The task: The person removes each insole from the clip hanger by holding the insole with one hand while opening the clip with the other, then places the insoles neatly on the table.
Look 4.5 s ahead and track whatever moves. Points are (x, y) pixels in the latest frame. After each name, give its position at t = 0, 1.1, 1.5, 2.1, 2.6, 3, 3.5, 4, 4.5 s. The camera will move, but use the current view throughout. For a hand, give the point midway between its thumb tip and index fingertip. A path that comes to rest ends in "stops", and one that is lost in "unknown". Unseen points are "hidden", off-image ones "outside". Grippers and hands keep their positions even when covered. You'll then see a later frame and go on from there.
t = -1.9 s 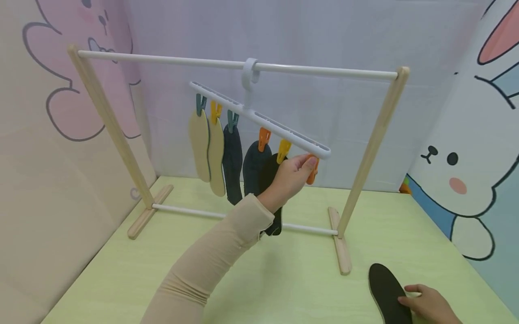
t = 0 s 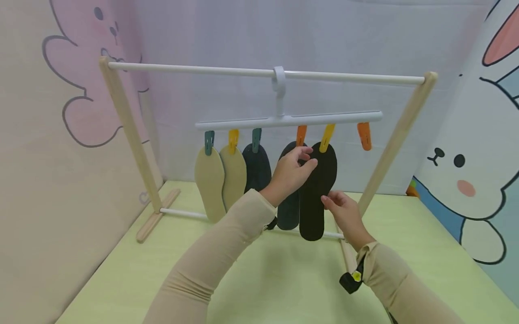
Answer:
black insole: (316, 192) (313, 213) (311, 217) (308, 218) (301, 217) stops
right hand: (322, 198) (311, 226) (305, 226) (307, 203) (307, 202) (308, 203) (309, 204) (307, 205) (307, 207)

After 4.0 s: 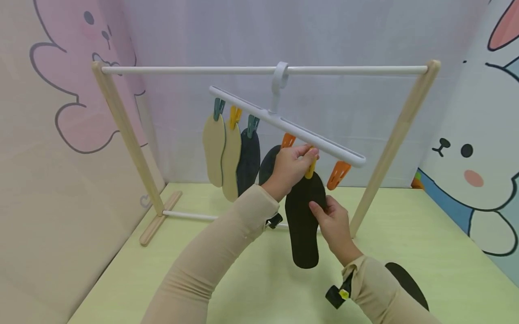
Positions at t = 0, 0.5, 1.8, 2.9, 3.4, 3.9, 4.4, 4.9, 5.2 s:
black insole: (303, 219) (303, 221) (306, 226) (323, 235) (324, 238) (327, 249) (333, 258) (336, 263) (339, 263)
left hand: (317, 149) (318, 152) (317, 154) (314, 150) (311, 151) (309, 152) stops
right hand: (310, 204) (310, 207) (312, 213) (327, 220) (327, 220) (328, 229) (334, 236) (338, 239) (342, 240)

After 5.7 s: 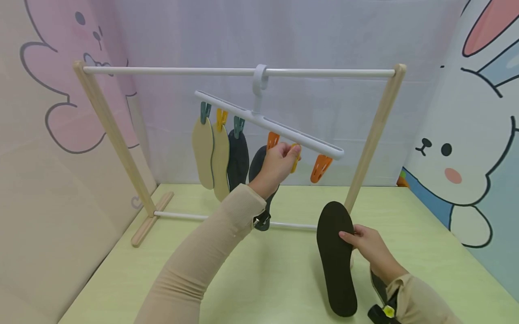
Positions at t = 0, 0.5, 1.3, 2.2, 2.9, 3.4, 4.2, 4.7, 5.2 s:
black insole: (337, 257) (342, 259) (350, 263) (357, 267) (361, 274) (363, 277) (369, 280) (376, 282) (380, 286)
right hand: (338, 235) (343, 236) (351, 240) (359, 244) (360, 250) (361, 254) (366, 264) (373, 267) (377, 271)

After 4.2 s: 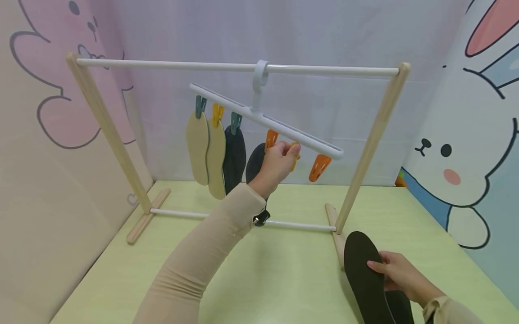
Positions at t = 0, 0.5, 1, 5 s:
black insole: (367, 281) (371, 280) (370, 283) (381, 276)
right hand: (365, 265) (371, 268) (375, 271) (394, 285)

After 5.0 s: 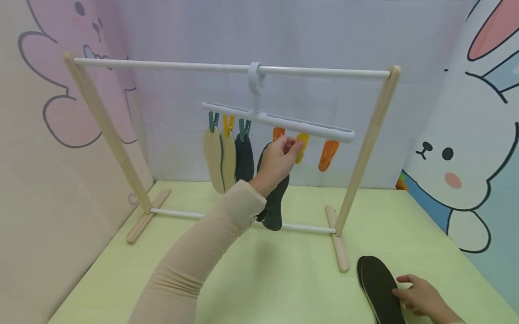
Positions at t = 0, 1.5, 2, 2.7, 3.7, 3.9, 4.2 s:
white clip hanger with colored pegs: (259, 117) (270, 118) (279, 120) (284, 120) (287, 121) (286, 121) hidden
dark navy insole: (276, 192) (286, 194) (292, 206) (298, 211) (294, 215) (293, 215) hidden
left hand: (300, 147) (291, 140) (299, 146) (307, 146) (307, 138) (307, 138) unknown
right hand: (395, 287) (330, 247) (308, 228) (302, 204) (294, 207) (294, 207) unknown

